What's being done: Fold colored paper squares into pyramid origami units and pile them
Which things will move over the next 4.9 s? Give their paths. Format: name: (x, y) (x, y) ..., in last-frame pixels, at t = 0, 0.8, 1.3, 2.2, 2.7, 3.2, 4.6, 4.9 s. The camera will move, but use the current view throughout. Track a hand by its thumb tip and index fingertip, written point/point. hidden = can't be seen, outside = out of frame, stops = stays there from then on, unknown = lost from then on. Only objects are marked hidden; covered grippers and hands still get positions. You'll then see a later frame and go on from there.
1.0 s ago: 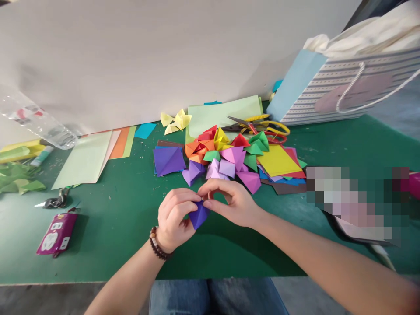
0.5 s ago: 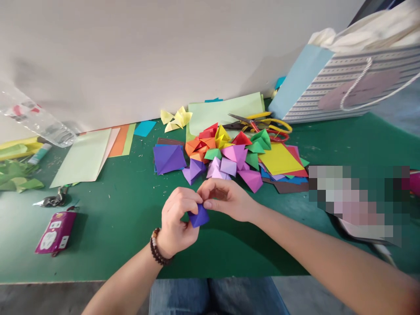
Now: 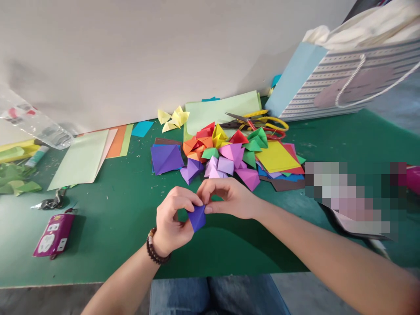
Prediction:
purple folded origami unit: (197, 218) (199, 218) (181, 192) (201, 200) (200, 180) (185, 168) stops
purple paper square: (167, 158) (167, 158) (167, 158) (167, 158) (167, 158) (167, 158) (150, 155) (168, 213)
left hand: (201, 213)/(194, 215) (203, 213)/(198, 215) (183, 189)/(172, 193) (197, 193)/(203, 200) (194, 188)/(192, 192) (179, 170)/(177, 179) (143, 157)/(138, 154) (164, 197)/(164, 195)
right hand: (203, 214)/(206, 206) (205, 214)/(207, 206) (198, 218)/(191, 181) (196, 213)/(189, 183) (200, 193)/(197, 168) (222, 161)/(221, 148) (192, 208)/(194, 206) (200, 212)/(192, 214)

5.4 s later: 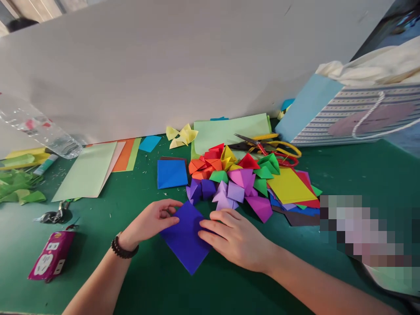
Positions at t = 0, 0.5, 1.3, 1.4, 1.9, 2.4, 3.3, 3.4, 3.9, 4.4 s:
purple paper square: (188, 235) (192, 234) (207, 249) (202, 241) (192, 239) (199, 245) (201, 250) (201, 249) (200, 246) (201, 245)
left hand: (180, 219)/(184, 208) (198, 266)/(190, 238) (208, 291)/(199, 276) (210, 296)/(196, 268) (201, 276)/(185, 282) (209, 311)/(196, 297) (209, 298)/(197, 273) (210, 295)/(198, 273) (208, 287)/(197, 273) (208, 286)/(206, 256)
right hand: (207, 238)/(199, 236) (202, 254)/(199, 250) (218, 257)/(222, 257) (216, 256)/(221, 255) (203, 246)/(212, 246) (214, 239)/(219, 246) (206, 233)/(212, 236) stops

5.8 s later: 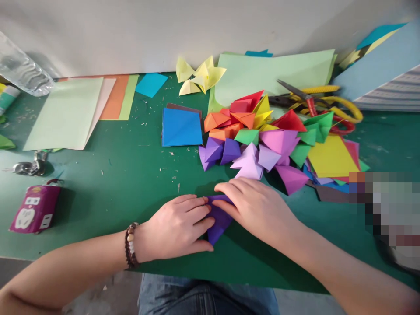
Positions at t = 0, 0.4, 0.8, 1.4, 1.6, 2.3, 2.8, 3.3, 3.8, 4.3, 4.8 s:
purple paper square: (219, 218) (219, 211) (218, 210) (221, 210) (222, 211) (223, 213) (221, 214) (212, 225) (212, 222) stops
left hand: (216, 253)/(215, 221) (214, 265)/(211, 225) (214, 270)/(210, 226) (211, 263)/(214, 223) (211, 263)/(212, 224) (211, 262)/(216, 222) (211, 268)/(215, 223) (220, 308)/(210, 241) (227, 306)/(214, 242) (225, 299)/(213, 242) (221, 293)/(214, 241)
right hand: (217, 198)/(222, 197) (220, 229)/(218, 234) (217, 228)/(220, 236) (218, 237)/(222, 246) (223, 240)/(222, 246) (220, 252)/(223, 258) (230, 230)/(227, 224) (220, 224)/(210, 214) (227, 235)/(218, 236) (226, 225)/(224, 229) (225, 206)/(226, 209)

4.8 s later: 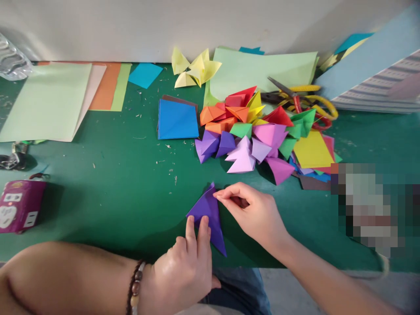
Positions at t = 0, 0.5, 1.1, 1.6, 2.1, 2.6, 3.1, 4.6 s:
purple paper square: (209, 212) (209, 213) (209, 211) (208, 209) (207, 211) (208, 211) (208, 212) (200, 210)
left hand: (217, 277)/(209, 230) (217, 275)/(208, 230) (216, 271)/(208, 229) (215, 271)/(209, 229) (208, 259)/(201, 229) (199, 260)/(205, 224) (200, 260)/(206, 224) (199, 264)/(202, 228)
right hand: (220, 196)/(221, 199) (220, 190)/(221, 193) (219, 189)/(218, 194) (220, 182)/(217, 186) (213, 185)/(211, 185) (215, 207)/(213, 208) (219, 226)/(222, 227) (227, 230)/(221, 235)

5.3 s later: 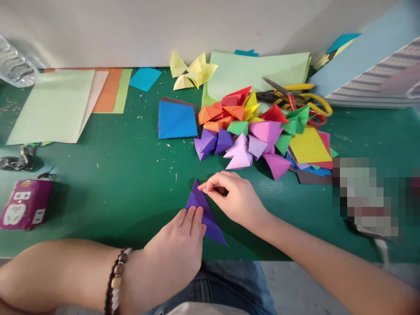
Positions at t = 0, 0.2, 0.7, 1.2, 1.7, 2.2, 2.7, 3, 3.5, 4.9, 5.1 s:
purple paper square: (201, 209) (201, 210) (195, 216) (198, 197) (204, 193) (204, 200) (205, 200) (186, 174) (180, 176) (191, 195) (190, 196)
left hand: (197, 244)/(202, 224) (196, 245)/(202, 224) (182, 203)/(193, 193) (194, 193)/(200, 170) (185, 203)/(186, 207) (214, 243)/(197, 229) (218, 269)/(203, 259) (197, 207)/(200, 202) (193, 216)/(195, 200) (189, 228)/(194, 211) (189, 226)/(194, 212)
right hand: (207, 188)/(210, 194) (202, 180)/(203, 186) (210, 239)/(210, 208) (216, 200)/(211, 197) (226, 189)/(203, 187) (214, 200)/(216, 198) (204, 187)/(195, 176) (184, 175)/(180, 163) (182, 172)/(173, 165) (197, 181)/(200, 179) (195, 180)/(197, 179)

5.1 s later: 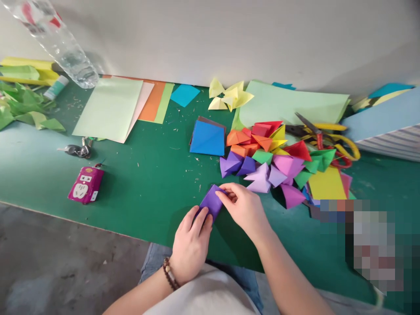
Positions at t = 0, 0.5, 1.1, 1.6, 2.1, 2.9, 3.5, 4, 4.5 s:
left hand: (206, 227)/(212, 216) (207, 230)/(214, 226) (195, 214)/(194, 217) (196, 216)/(196, 219) (198, 226)/(208, 219) (198, 225)/(207, 219) (197, 226)/(209, 217) (198, 225)/(207, 216) (202, 226)/(207, 216)
right hand: (219, 191)/(219, 191) (222, 193)/(224, 194) (228, 213)/(230, 215) (216, 194)/(216, 194) (212, 192)/(212, 193) (212, 192)/(213, 194) (213, 193)/(213, 193) (225, 204)/(221, 195) (221, 217)/(216, 215)

